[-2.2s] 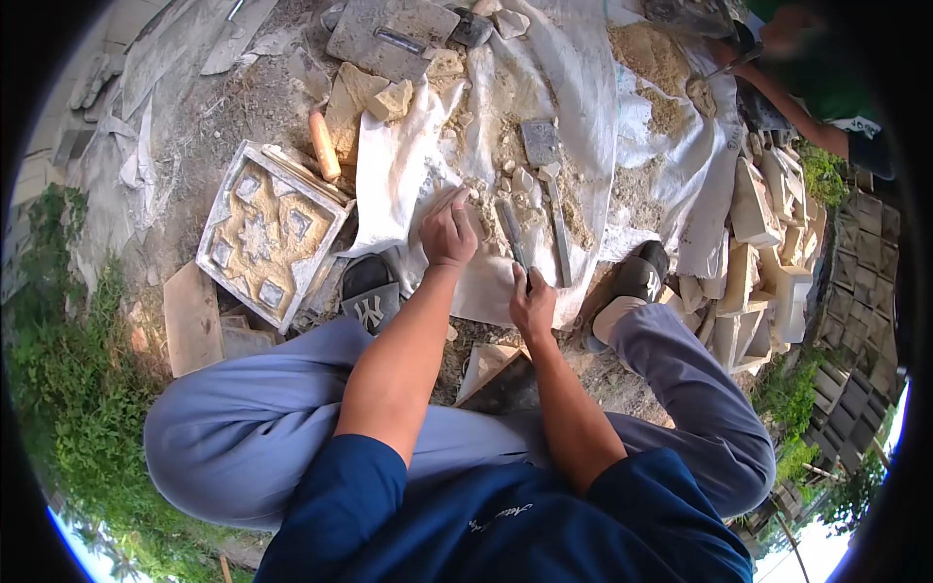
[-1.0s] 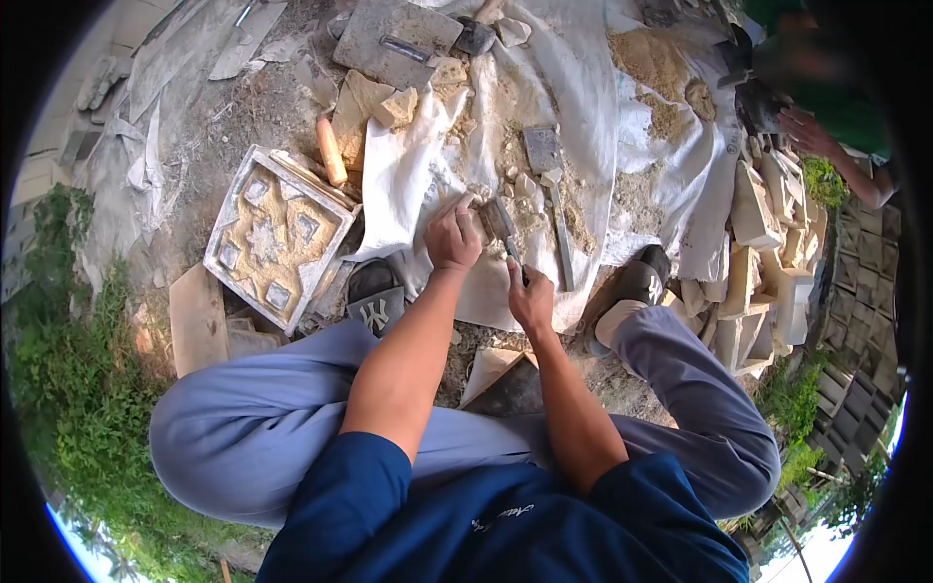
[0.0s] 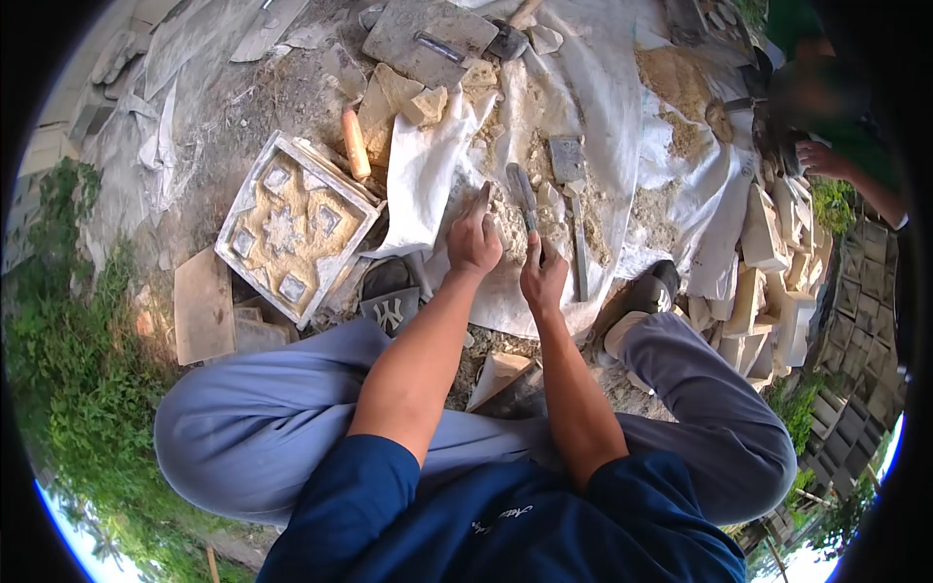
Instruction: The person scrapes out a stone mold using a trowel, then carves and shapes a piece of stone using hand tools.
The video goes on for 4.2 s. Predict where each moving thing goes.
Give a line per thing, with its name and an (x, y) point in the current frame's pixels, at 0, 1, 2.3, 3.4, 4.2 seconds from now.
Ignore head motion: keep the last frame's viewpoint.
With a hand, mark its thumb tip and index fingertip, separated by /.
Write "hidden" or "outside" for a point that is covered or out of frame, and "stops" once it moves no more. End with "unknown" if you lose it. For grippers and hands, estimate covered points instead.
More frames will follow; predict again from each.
small flat metal trowel with green handle: (528, 208) (550, 213) (541, 212) (532, 230) (550, 225)
left hand: (487, 214)/(487, 182) (485, 216)/(490, 186) (477, 217)/(464, 177) stops
right hand: (532, 235)/(532, 251) (555, 241)/(552, 265) (550, 238)/(557, 258) (545, 247)/(557, 264) (562, 251)/(571, 271)

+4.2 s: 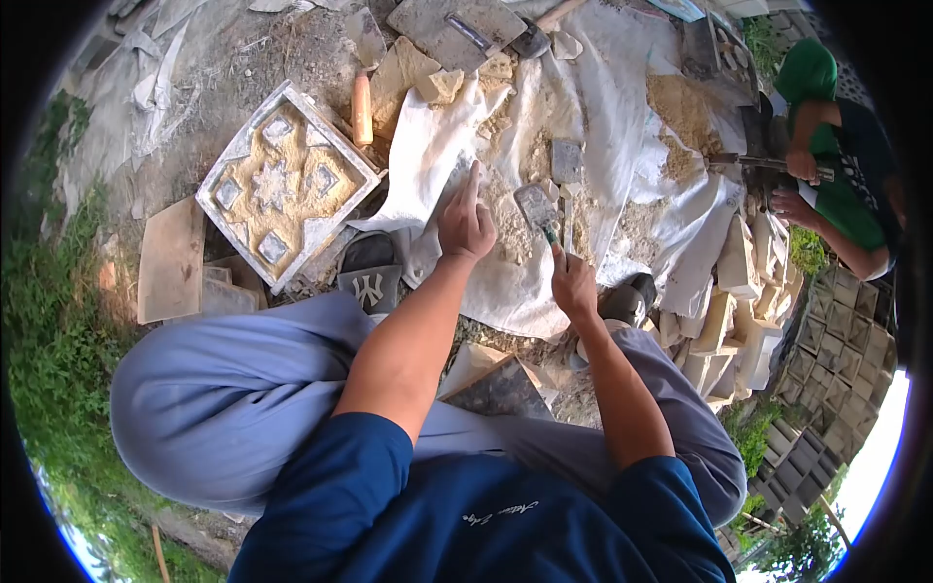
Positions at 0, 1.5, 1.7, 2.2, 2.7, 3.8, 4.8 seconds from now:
small flat metal trowel with green handle: (544, 222) (536, 244) (548, 232) (542, 249) (535, 259) (542, 299) (546, 251)
right hand: (553, 248)/(557, 269) (549, 263)/(560, 284) (563, 256)/(568, 281) (553, 276)/(562, 296) (544, 276)/(555, 297) (560, 316)/(577, 327) (551, 278)/(549, 298)

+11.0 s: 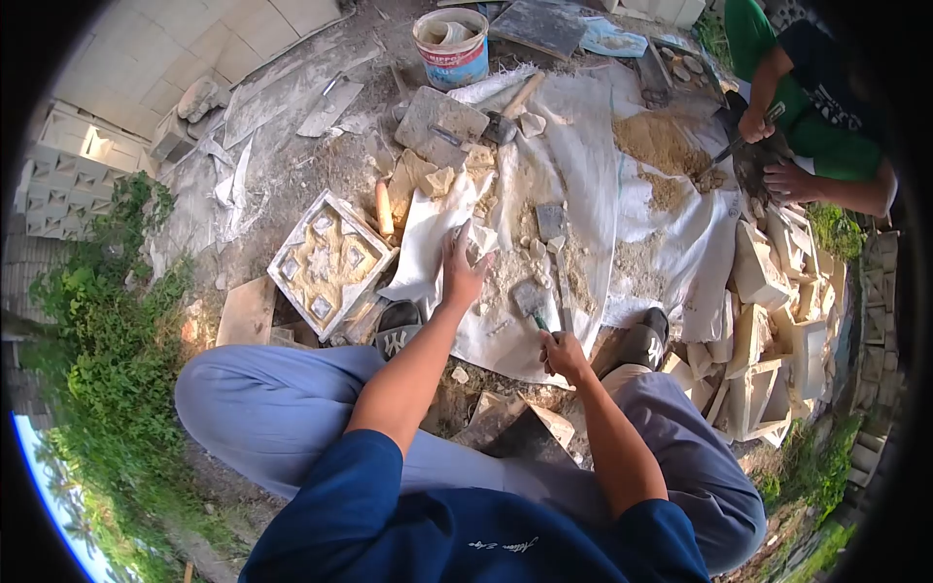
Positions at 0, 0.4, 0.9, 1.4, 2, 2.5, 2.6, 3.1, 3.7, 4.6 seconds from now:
small flat metal trowel with green handle: (535, 310) (531, 310) (521, 297) (500, 282) (508, 283) (511, 289) (510, 288) (503, 283) (516, 283) (498, 303)
left hand: (490, 257)/(468, 224) (469, 272)/(467, 259) (485, 301)/(483, 275) (491, 324)/(470, 281) (483, 325)/(468, 284) (479, 296)/(468, 272) (479, 302)/(465, 277) (489, 318)/(455, 282) stops
right hand: (542, 329)/(544, 351) (536, 334)/(537, 349) (512, 317)/(527, 328) (504, 297)/(516, 317) (511, 297)/(522, 322) (515, 303)/(528, 330) (514, 302)/(525, 327) (503, 299)/(513, 321) (513, 301)/(525, 320) (504, 318)/(517, 333)

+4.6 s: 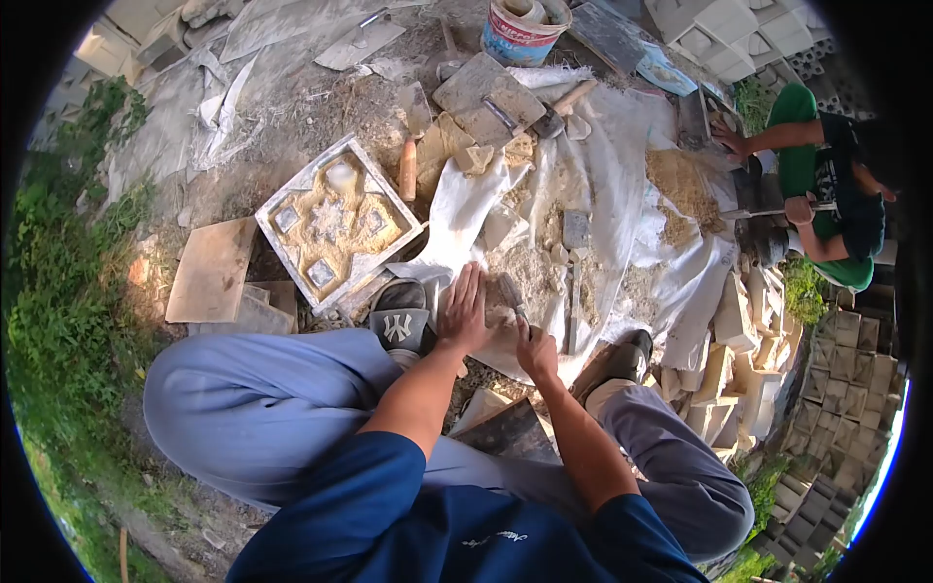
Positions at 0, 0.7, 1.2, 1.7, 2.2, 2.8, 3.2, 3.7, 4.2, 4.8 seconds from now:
small flat metal trowel with green handle: (515, 302) (520, 297) (522, 296) (518, 292) (530, 282) (528, 277) (535, 275) (539, 284) (551, 278) (571, 268)
right hand: (520, 319)/(526, 335) (519, 314)/(523, 330) (528, 313)/(532, 328) (524, 310)/(527, 332) (533, 302)/(532, 324) (532, 296)/(534, 316) (538, 293)/(538, 314) (542, 301)/(542, 327) (552, 295)/(550, 312) (562, 291)/(554, 307)

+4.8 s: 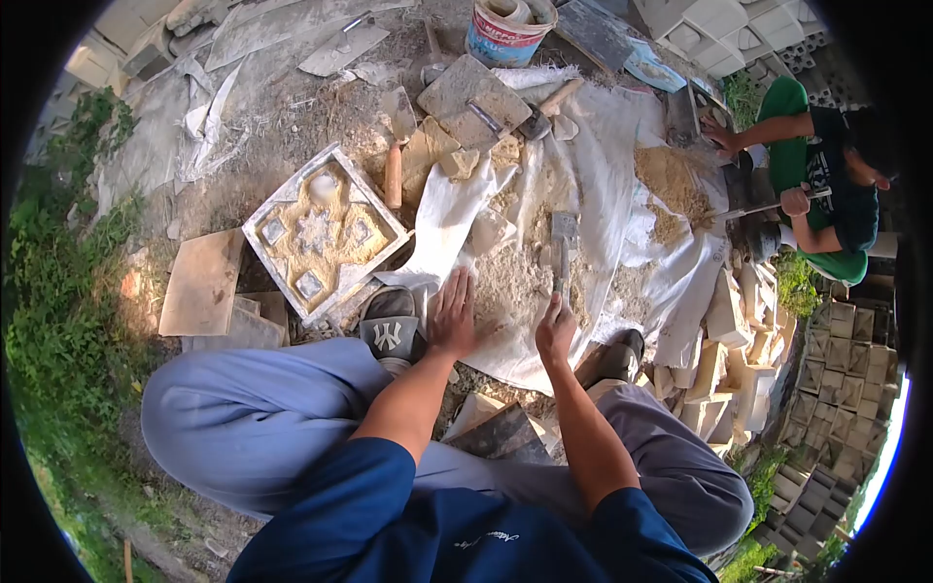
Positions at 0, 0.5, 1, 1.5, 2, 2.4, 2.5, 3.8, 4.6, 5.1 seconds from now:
small flat metal trowel with green handle: (560, 271) (563, 271) (535, 291) (546, 287) (561, 286) (565, 291) (573, 299) (538, 312) (524, 336) (526, 334)
left hand: (496, 321)/(467, 275) (498, 320)/(467, 273) (496, 322)/(470, 274) (498, 321)/(471, 275) (494, 318)/(469, 274) (499, 321)/(471, 275) (498, 321)/(471, 274) (498, 321)/(470, 275) (486, 315)/(470, 275) (478, 311)/(471, 275)
right hand: (551, 295)/(544, 311) (561, 292)/(552, 307) (539, 307)/(537, 332) (549, 307)/(541, 333) (557, 309)/(547, 333) (563, 316)/(553, 339) (569, 320)/(555, 336) (541, 329)/(539, 354) (535, 353)/(543, 372) (538, 353)/(545, 370)

